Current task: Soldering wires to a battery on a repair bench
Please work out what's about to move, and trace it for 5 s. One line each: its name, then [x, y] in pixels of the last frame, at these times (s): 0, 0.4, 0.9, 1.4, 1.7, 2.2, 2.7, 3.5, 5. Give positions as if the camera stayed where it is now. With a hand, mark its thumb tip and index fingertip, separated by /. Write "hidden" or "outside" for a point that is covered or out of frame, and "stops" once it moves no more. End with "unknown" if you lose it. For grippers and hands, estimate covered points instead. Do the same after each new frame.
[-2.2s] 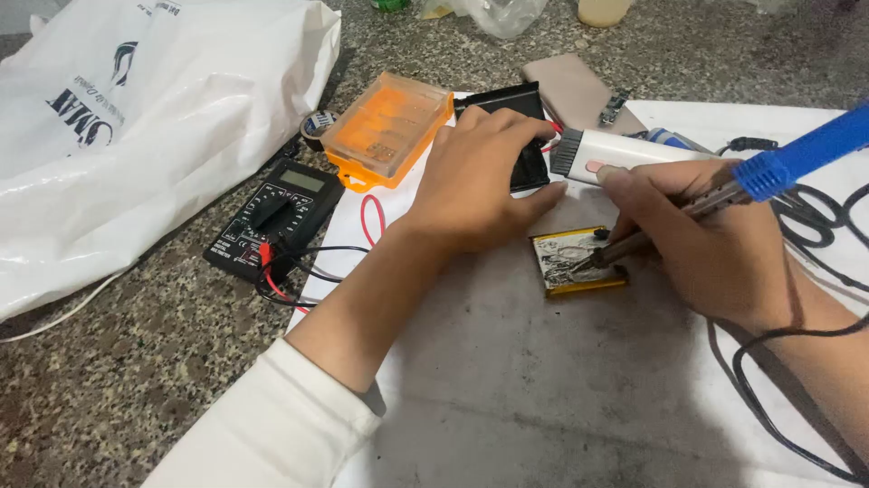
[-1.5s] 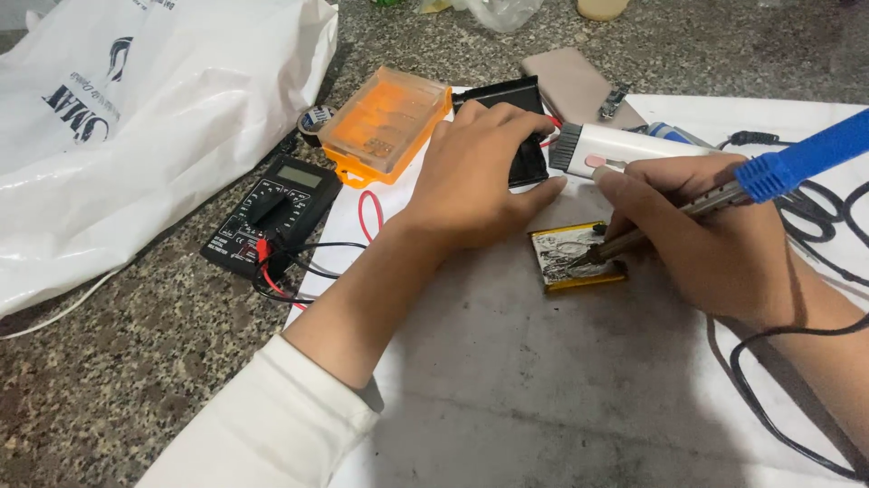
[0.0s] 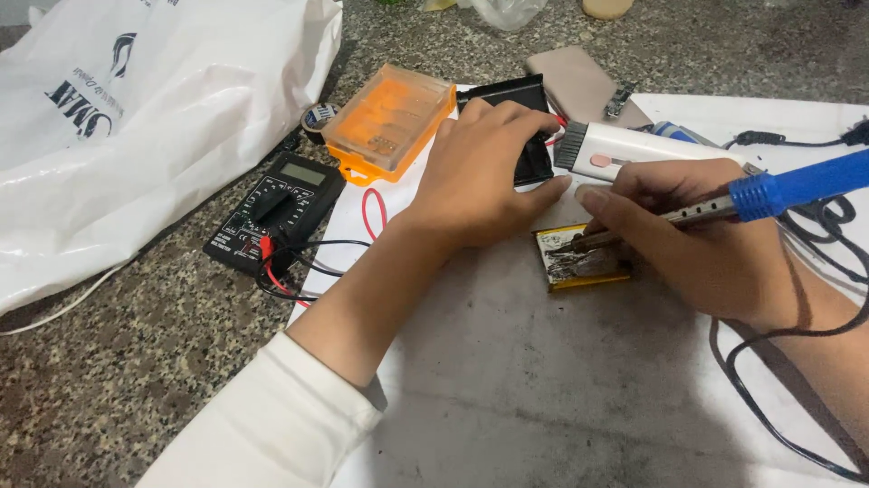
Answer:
blue-handled soldering iron: [755, 198] [748, 207] [748, 204] [755, 194] [755, 194] [787, 179] [774, 166] [791, 168] [756, 179]
right hand: [589, 195]/[614, 241] [587, 199]/[596, 233] [588, 196]/[603, 237] [599, 176]/[608, 233] [599, 179]/[606, 231] [637, 153]/[613, 216] [624, 158]/[613, 224] [641, 144]/[610, 200] [657, 136]/[645, 210]

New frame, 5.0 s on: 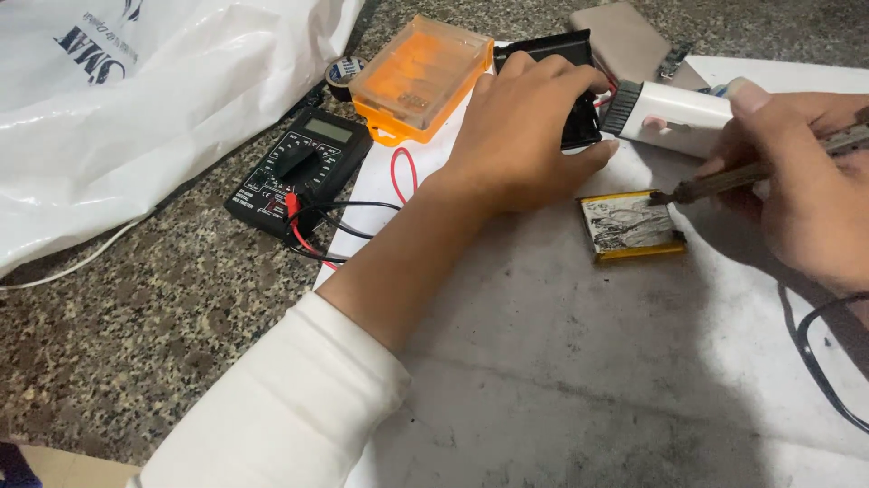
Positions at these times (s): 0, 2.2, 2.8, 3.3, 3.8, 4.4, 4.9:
blue-handled soldering iron: [849, 138] [686, 212] [686, 212] [686, 212] [686, 212] outside outside
left hand: [613, 147]/[608, 92] [661, 175]/[616, 73] [665, 167]/[631, 77] [670, 166]/[630, 80] [656, 172]/[618, 73] [647, 174]/[617, 86] [645, 176]/[617, 85]

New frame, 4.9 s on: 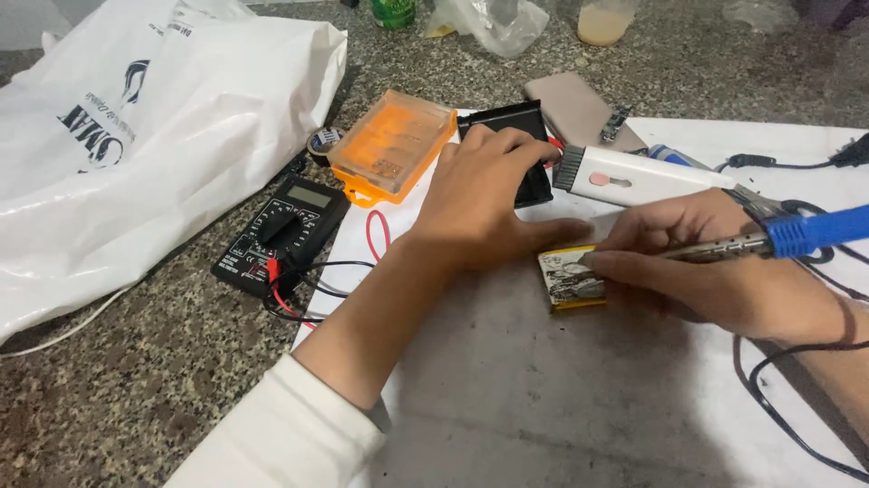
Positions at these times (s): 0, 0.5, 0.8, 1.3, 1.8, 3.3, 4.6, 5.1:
blue-handled soldering iron: [787, 236] [788, 228] [793, 218] [790, 214] [786, 214] [782, 218] [776, 209] [766, 210]
right hand: [590, 256]/[603, 281] [592, 260]/[622, 277] [593, 264]/[634, 283] [595, 263]/[640, 279] [592, 263]/[629, 280] [591, 269]/[637, 287] [591, 258]/[642, 277] [584, 261]/[635, 277]

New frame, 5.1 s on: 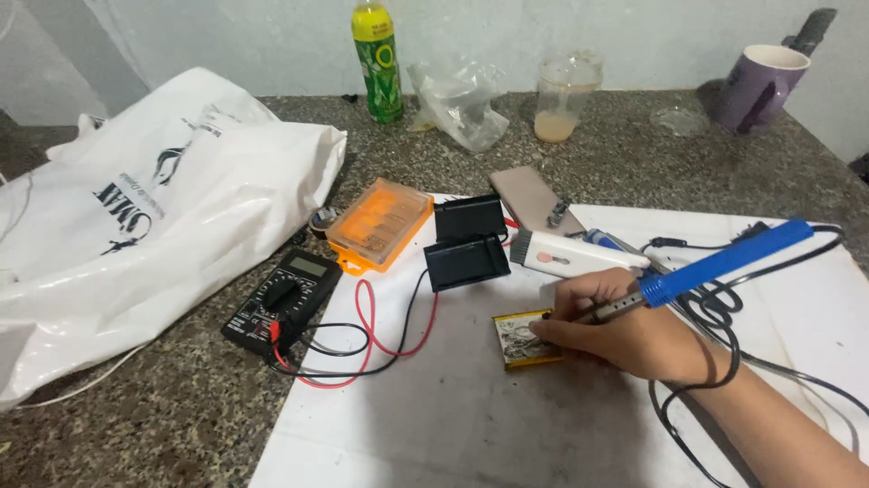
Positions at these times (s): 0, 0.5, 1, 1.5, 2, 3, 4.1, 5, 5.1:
right hand: [532, 325]/[570, 339] [537, 327]/[574, 341] [536, 313]/[579, 337] [530, 303]/[565, 326] [523, 302]/[563, 326] [527, 304]/[563, 322] stops

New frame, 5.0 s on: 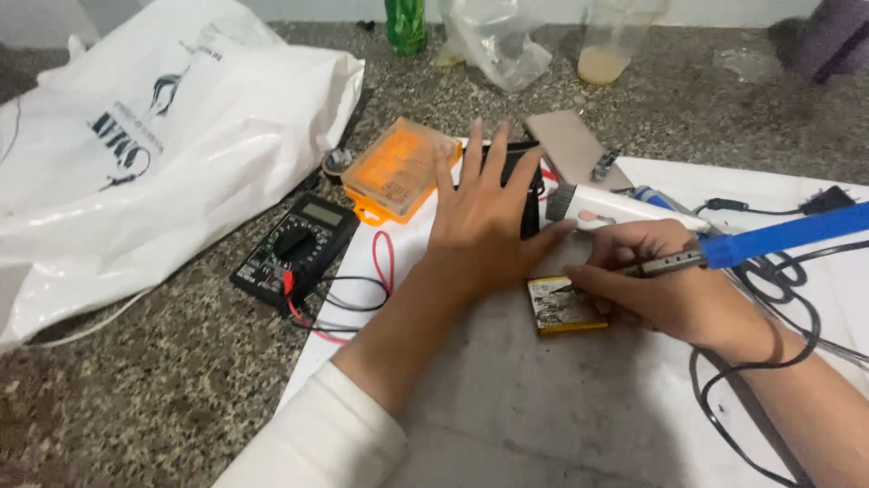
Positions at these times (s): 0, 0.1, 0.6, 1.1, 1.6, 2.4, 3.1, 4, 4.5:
left hand: [573, 228]/[541, 150] [573, 237]/[537, 158] [570, 240]/[537, 176] stops
right hand: [569, 272]/[601, 296] [572, 268]/[607, 293] [562, 275]/[583, 291] [563, 274]/[589, 291] [567, 268]/[597, 290] [566, 268]/[598, 290] [565, 267]/[598, 293] [573, 266]/[609, 292] [582, 260]/[618, 287]

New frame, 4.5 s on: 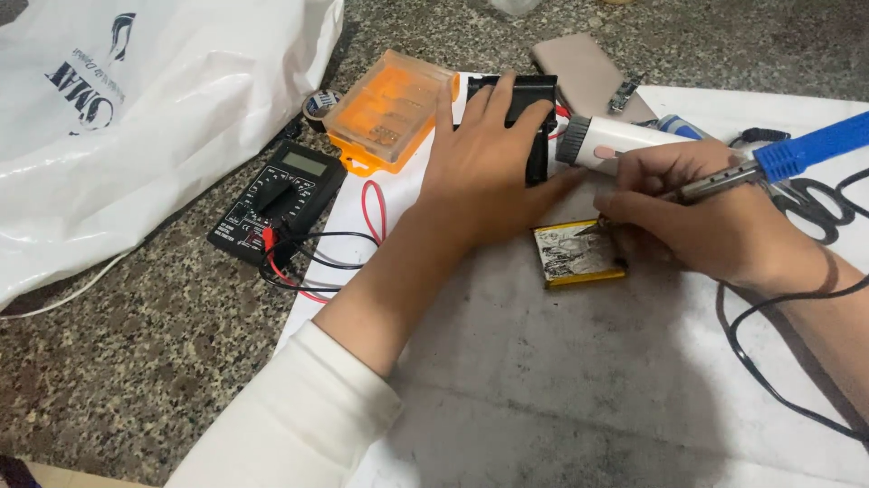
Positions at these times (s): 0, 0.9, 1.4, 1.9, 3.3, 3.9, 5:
blue-handled soldering iron: [779, 161] [775, 164] [776, 166] [778, 141] [768, 135] [765, 139] [754, 140]
right hand: [597, 197]/[639, 226] [597, 198]/[630, 228] [597, 202]/[630, 226] [610, 182]/[614, 199] [610, 174]/[618, 210] [606, 185]/[609, 215] [599, 195]/[632, 231]

